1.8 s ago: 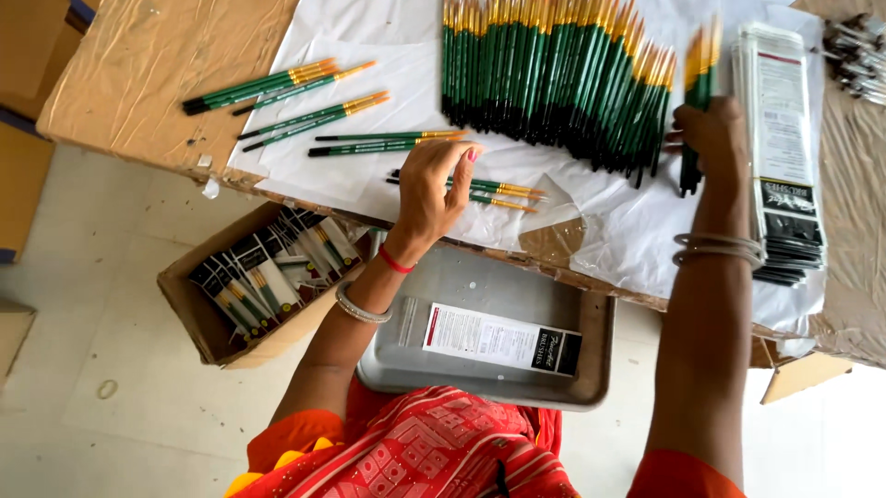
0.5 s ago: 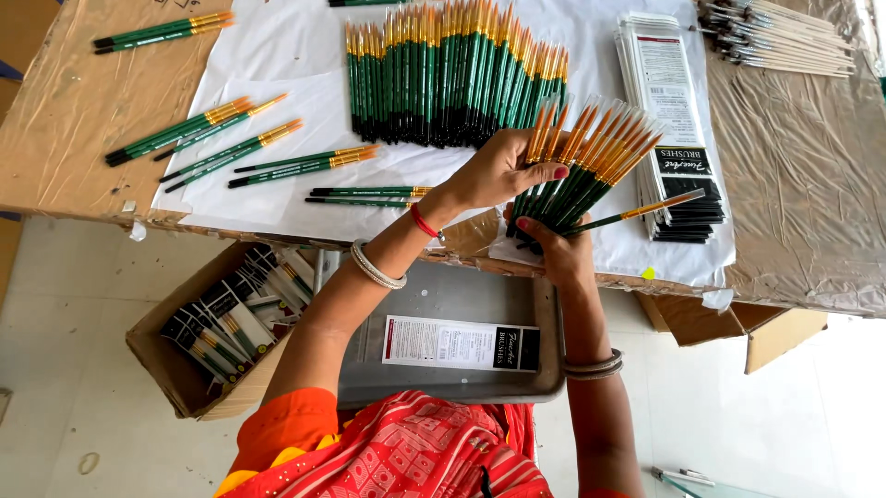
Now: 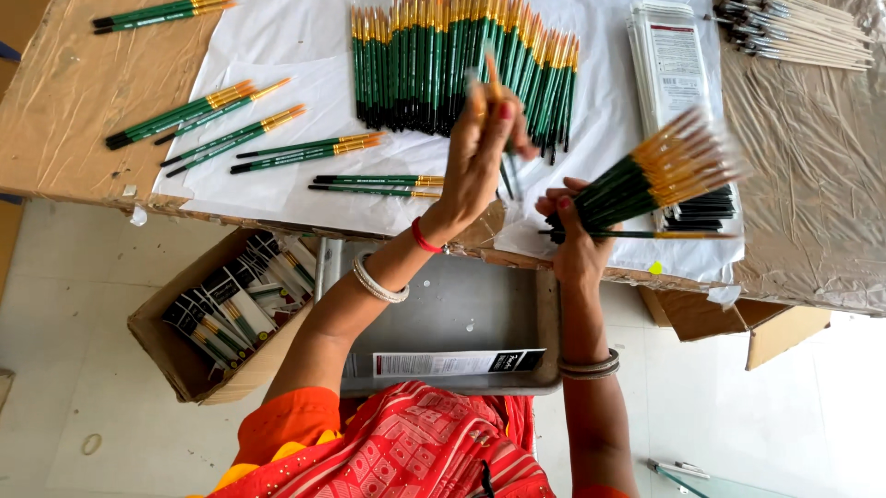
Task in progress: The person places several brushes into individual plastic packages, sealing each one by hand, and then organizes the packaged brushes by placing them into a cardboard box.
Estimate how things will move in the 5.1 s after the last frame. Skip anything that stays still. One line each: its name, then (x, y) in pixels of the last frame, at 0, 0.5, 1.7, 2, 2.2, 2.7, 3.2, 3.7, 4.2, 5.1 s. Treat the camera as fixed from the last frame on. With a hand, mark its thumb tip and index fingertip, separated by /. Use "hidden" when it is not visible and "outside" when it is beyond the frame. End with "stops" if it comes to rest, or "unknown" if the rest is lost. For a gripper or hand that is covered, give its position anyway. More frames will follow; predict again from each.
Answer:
large bunch of green brushes: (640, 183) (662, 184) (629, 183) (670, 200) (789, 212) (748, 213) (688, 203) (624, 184) (627, 183) (635, 192)
small set of green brushes: (494, 118) (505, 191) (470, 212) stops
small set of green brushes: hidden hidden (581, 158) (572, 156) (596, 185) (598, 193) (600, 221) stops
small set of green brushes: hidden hidden hidden hidden hidden hidden hidden hidden (604, 152) (540, 181)
left hand: (516, 117)/(532, 115) (525, 197)/(514, 178) (592, 171)/(594, 163) (580, 169)/(593, 154) (586, 206)/(599, 198) (583, 199)/(586, 185) (582, 166)/(586, 151) (611, 178)/(616, 166) (603, 182)/(610, 167) (537, 199)/(542, 190)
right hand: (555, 200)/(560, 183) (647, 205)/(607, 189) (545, 224)/(547, 207) (591, 209)/(590, 194) (708, 217)/(686, 220) (688, 244)/(665, 240) (605, 216)/(602, 207) (554, 223)/(555, 217) (551, 222)/(553, 213) (559, 227)/(560, 210)

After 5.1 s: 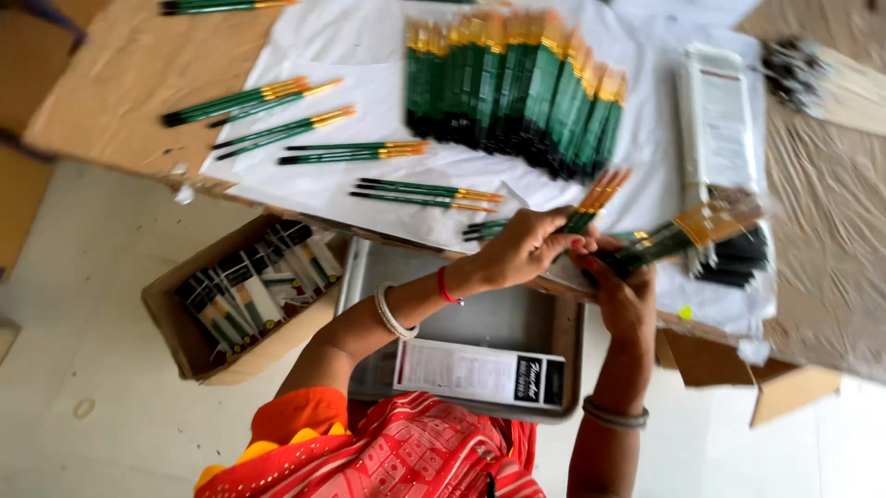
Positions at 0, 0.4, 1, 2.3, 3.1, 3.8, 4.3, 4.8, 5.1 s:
large bunch of green brushes: (671, 238) (700, 284) (673, 250) hidden hidden hidden hidden hidden hidden
small set of green brushes: (584, 214) (332, 40) (294, 48) stops
small set of green brushes: hidden hidden hidden (529, 183) (735, 346) (531, 351) (553, 331) (586, 333) (678, 406)
single green brush: hidden hidden hidden (692, 169) (657, 151) stops
printed plastic brush package: (469, 359) (469, 359) (469, 359) (469, 359) (495, 405) (476, 354) (510, 318) (501, 310) (507, 308)
left hand: (576, 231)/(582, 223) (334, 43)/(332, 41) (500, 113)/(510, 98) (546, 178)/(549, 189) (486, 442)/(482, 397) (455, 339)/(455, 329) (508, 334)/(508, 296) (501, 350)/(512, 342) (503, 340)/(529, 333)
right hand: (589, 261)/(592, 244) (613, 298)/(616, 287) (587, 275)/(585, 262) (635, 216)/(654, 178) (760, 323)/(721, 345) (510, 361)/(511, 357) (510, 343)/(515, 339) (544, 318)/(535, 323) (662, 393)/(610, 381)

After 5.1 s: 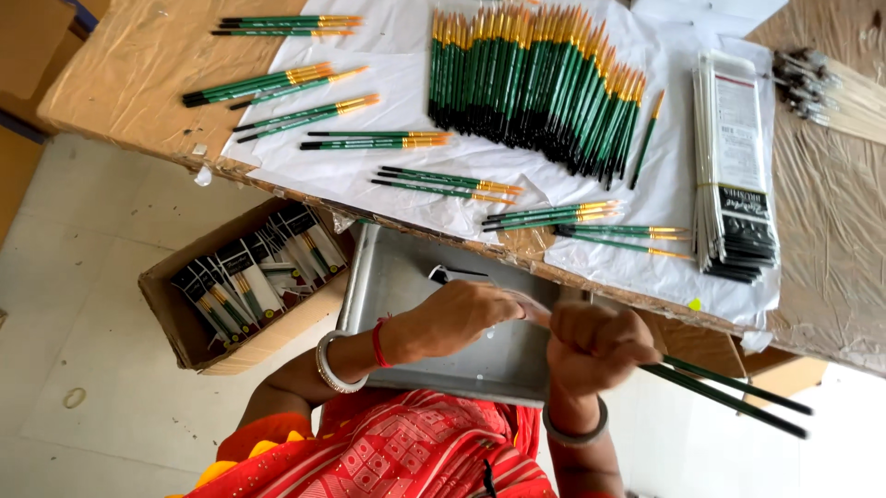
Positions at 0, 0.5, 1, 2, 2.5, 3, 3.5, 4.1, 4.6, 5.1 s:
small set of green brushes: (671, 371) (539, 276) hidden hidden hidden hidden hidden hidden hidden hidden
printed plastic brush package: (498, 293) (509, 276) (462, 315) (471, 360) stops
bunch of printed plastic packages: hidden hidden hidden (733, 171) (734, 194) outside (597, 284) (557, 298) (533, 332) (501, 345)
left hand: (497, 317)/(523, 309) (523, 303)/(522, 282) (502, 306)/(489, 276) (734, 208)/(721, 211) (747, 284)/(749, 275) (875, 221)/outside (576, 279)/(579, 225) (562, 297)/(573, 305) (544, 329)/(564, 293) (483, 362)/(497, 359)
right hand: (656, 358)/(604, 351) (556, 245)/(539, 221) (470, 345)/(467, 324) (762, 292)/(773, 273) (706, 240)/(711, 223) (823, 331)/(821, 237) (587, 295)/(599, 278) (592, 298)/(580, 294) (584, 321)/(571, 298) (579, 326)/(565, 313)

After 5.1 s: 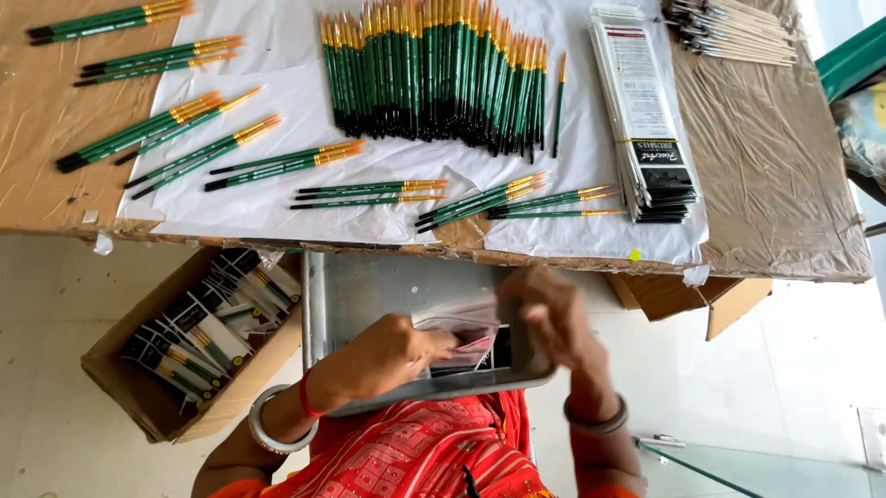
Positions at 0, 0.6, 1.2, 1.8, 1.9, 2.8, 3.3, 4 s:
small set of green brushes: (554, 203) (557, 210) (634, 260) hidden hidden hidden hidden hidden
bunch of printed plastic packages: (457, 335) (446, 300) (490, 294) (467, 269) (468, 264) (427, 247) (438, 271) (369, 237)
printed plastic brush package: hidden hidden hidden hidden hidden (431, 277) (430, 292) (464, 273)
left hand: (442, 356)/(455, 350) (442, 328)/(444, 315) (482, 288)/(501, 273) (469, 280)/(475, 259) (466, 276)/(462, 262) (405, 285)/(413, 235) (401, 291)/(444, 225) (363, 268)/(383, 236)
right hand: (523, 299)/(510, 289) (578, 219)/(569, 213) (566, 263)/(571, 254) (498, 273)/(478, 258) (509, 289)/(505, 274) (479, 291)/(482, 290) (465, 302)/(459, 293) (495, 300)/(498, 283)

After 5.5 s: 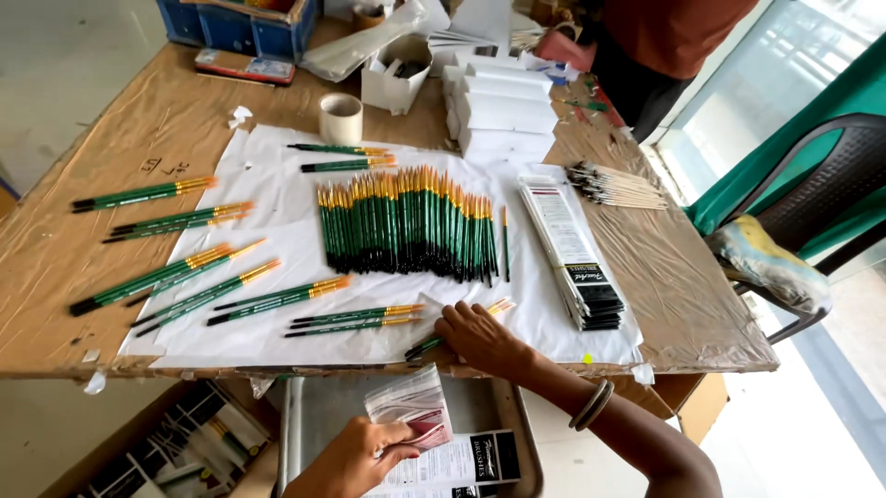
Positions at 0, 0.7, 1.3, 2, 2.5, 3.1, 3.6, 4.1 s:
small set of green brushes: (457, 329) (569, 298) (447, 333) hidden hidden hidden hidden hidden
small set of green brushes: (354, 320) (354, 320) (354, 320) (354, 320) (354, 320) (349, 305) (540, 289) (517, 310)
bunch of printed plastic packages: (411, 411) (457, 352) (426, 337) (428, 335) (403, 356) (413, 414) (407, 410) (445, 360)
printed plastic brush package: hidden hidden hidden (429, 371) (405, 474) stops
left hand: (418, 459)/(418, 444) (440, 372)/(456, 355) (431, 359)/(420, 348) (416, 369)/(405, 339) (404, 392)/(408, 346) (418, 462)/(417, 453) (411, 446)/(414, 432) (427, 384)/(441, 359)
right hand: (448, 362)/(449, 332) (520, 322)/(525, 309) (448, 374)/(438, 345) (444, 399)/(442, 375) (439, 376)/(426, 355) (355, 313)/(350, 293) (532, 284)/(521, 284) (476, 337)/(473, 321)

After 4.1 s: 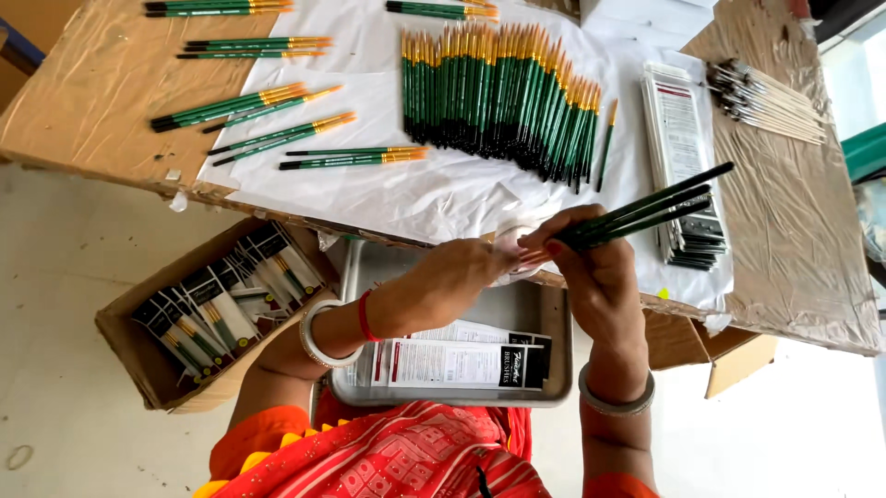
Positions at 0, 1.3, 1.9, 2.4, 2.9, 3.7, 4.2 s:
small set of green brushes: (353, 158) (353, 158) (353, 158) (358, 161) (639, 196) hidden hidden
bunch of printed plastic packages: (515, 256) (457, 216) (439, 283) (432, 275) (452, 222) stops
printed plastic brush package: hidden (489, 341) (431, 331) stops
left hand: (489, 275)/(511, 254) (442, 243)/(481, 199) (437, 323)/(444, 310) (433, 317)/(444, 306) (436, 261)/(451, 246) (441, 247)/(454, 237) (420, 256)/(441, 242)
right hand: (565, 239)/(568, 220) (509, 357)/(505, 343) (477, 244)/(462, 256) (376, 170)/(364, 160) (564, 207)/(567, 197) (567, 291)/(558, 258) (525, 302)/(525, 295)

